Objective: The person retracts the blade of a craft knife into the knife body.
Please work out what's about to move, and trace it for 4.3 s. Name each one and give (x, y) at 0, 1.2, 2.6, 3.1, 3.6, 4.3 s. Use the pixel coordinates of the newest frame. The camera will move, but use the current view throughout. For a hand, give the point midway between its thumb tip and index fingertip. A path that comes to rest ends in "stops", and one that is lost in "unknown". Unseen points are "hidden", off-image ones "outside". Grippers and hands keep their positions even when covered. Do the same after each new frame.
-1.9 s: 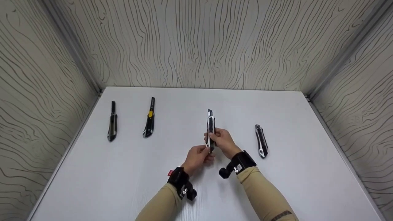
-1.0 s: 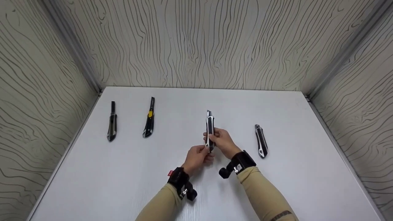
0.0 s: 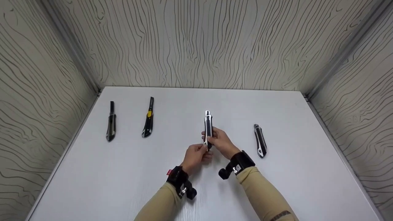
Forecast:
silver and black craft knife: (208, 131) (211, 135) (240, 139) (243, 142) stops
left hand: (213, 152) (218, 158) (244, 163) (241, 162) (236, 162) (231, 159)
right hand: (211, 139) (215, 144) (245, 148) (248, 149) (248, 148) (251, 147)

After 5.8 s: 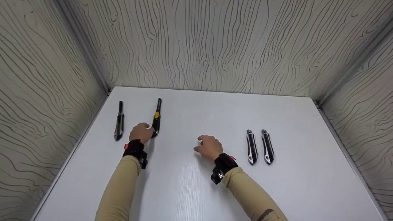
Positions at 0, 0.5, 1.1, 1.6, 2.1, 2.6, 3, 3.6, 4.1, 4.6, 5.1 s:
black craft knife with yellow slider: (157, 121) (157, 120) (156, 120) (159, 118) (167, 114) (193, 121) (213, 129) (223, 134) (222, 135) (222, 138) (223, 139)
left hand: (156, 133) (160, 136) (161, 138) (161, 136) (170, 132) (195, 140) (213, 148) (222, 153) (224, 154) (223, 157) (225, 160)
right hand: (201, 149) (198, 151) (200, 152) (202, 152) (205, 149) (216, 146) (225, 138) (228, 137) stops

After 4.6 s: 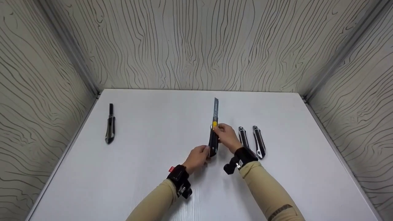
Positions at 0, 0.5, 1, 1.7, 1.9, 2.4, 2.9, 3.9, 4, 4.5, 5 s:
left hand: (216, 154) (218, 157) (221, 160) (222, 161) (221, 160) stops

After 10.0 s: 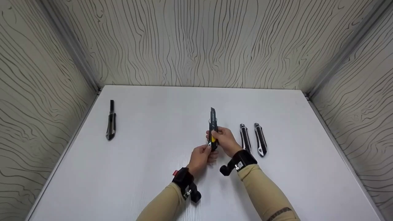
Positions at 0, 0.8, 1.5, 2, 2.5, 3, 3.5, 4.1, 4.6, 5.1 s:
black craft knife with yellow slider: (213, 131) (212, 130) (213, 130) (212, 131) (212, 130) (211, 131) (217, 134) (231, 137) (230, 140) (229, 141)
left hand: (218, 153) (217, 153) (217, 152) (216, 152) (216, 152) (216, 153) (222, 157) (235, 159) (229, 160) (225, 159)
right hand: (215, 136) (215, 136) (215, 136) (215, 136) (214, 137) (214, 139) (220, 141) (234, 143) stops

